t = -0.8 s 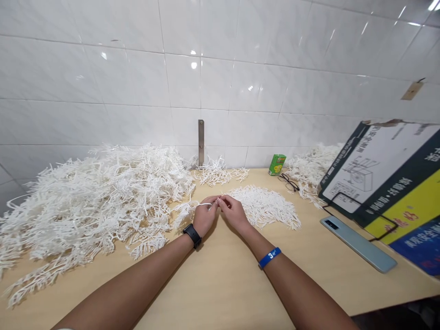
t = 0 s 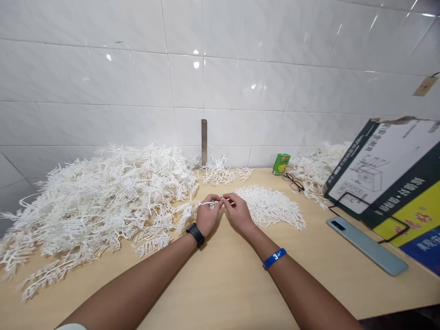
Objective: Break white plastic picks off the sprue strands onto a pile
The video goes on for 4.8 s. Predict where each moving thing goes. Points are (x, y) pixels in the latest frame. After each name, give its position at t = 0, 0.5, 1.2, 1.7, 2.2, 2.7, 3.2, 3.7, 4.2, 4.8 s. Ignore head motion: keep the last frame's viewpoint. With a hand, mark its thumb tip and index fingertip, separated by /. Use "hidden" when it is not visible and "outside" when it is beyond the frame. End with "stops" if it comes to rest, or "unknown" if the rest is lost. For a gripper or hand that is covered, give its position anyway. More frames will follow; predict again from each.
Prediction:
left hand: (222, 200)/(220, 201) (224, 207)/(227, 208) (228, 204)/(226, 212) (228, 207)/(223, 212) (227, 202)/(226, 210) (229, 205)/(226, 212) (228, 207)/(228, 213) (226, 202)/(228, 209) (227, 203)/(226, 208) (230, 205)/(227, 211)
right hand: (223, 200)/(220, 200) (226, 205)/(229, 209) (225, 198)/(228, 207) (225, 198)/(227, 208) (225, 195)/(227, 206) (223, 200)/(225, 211) (225, 198)/(227, 211) (236, 191)/(232, 199) (220, 200)/(215, 199) (225, 198)/(223, 207)

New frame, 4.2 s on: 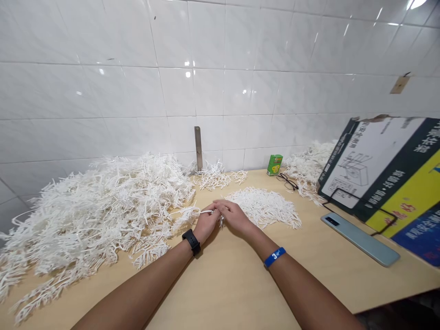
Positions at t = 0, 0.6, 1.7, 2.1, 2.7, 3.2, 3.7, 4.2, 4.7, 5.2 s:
right hand: (217, 204)/(212, 204) (221, 202)/(220, 211) (214, 209)/(211, 202) (218, 204)/(216, 212) (226, 200)/(224, 207) (230, 196)/(227, 190) (217, 205)/(215, 213) (219, 203)/(212, 205) (217, 204)/(210, 210) (220, 201)/(214, 201)

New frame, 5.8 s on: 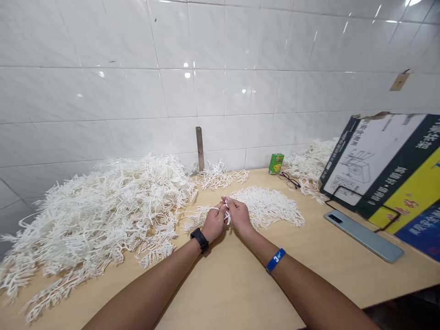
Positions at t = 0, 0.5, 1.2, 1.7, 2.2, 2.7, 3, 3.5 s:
white plastic sprue strand with picks: (205, 216) (203, 216) (206, 216) (204, 213) (204, 216) (216, 225) (199, 212) (204, 221)
left hand: (228, 204)/(228, 214) (230, 204)/(227, 216) (227, 204)/(228, 214) (225, 202)/(225, 210) (228, 203)/(226, 215) (242, 223)/(236, 238) (228, 209)/(228, 214) (228, 219)/(233, 217)
right hand: (227, 198)/(221, 198) (230, 197)/(223, 199) (248, 185)/(242, 184) (226, 198)/(225, 193) (225, 199)/(224, 212) (257, 182)/(249, 186) (247, 195)/(241, 186) (235, 199)/(228, 196)

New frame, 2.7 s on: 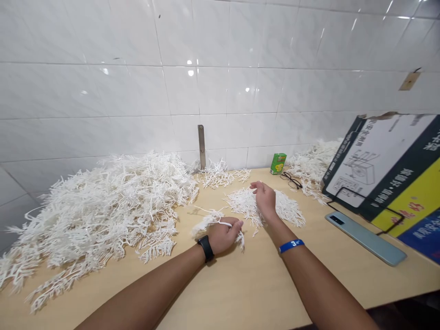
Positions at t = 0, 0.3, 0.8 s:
white plastic sprue strand with picks: (216, 223) (199, 209) (204, 219)
left hand: (241, 221)/(236, 236) (228, 207)/(228, 212) (228, 217)/(233, 215)
right hand: (257, 181)/(250, 184) (247, 193)/(242, 184) (235, 197)/(228, 194)

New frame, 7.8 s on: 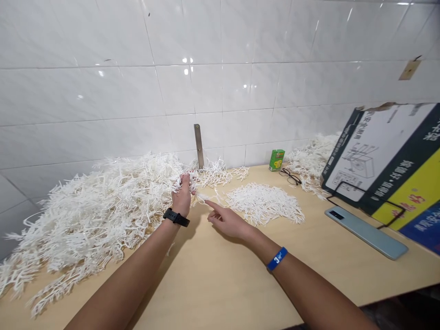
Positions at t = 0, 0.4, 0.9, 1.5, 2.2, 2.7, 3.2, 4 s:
white plastic sprue strand with picks: (198, 189) (196, 191) (207, 204) (213, 215) (210, 215) (214, 219) (214, 228) (208, 216)
right hand: (212, 219)/(205, 202) (221, 198)/(219, 192) (224, 191)/(222, 184) (217, 205)/(214, 204) (219, 202)/(219, 206) (218, 206)/(219, 208) (215, 210)/(218, 216) (233, 194)/(238, 202)

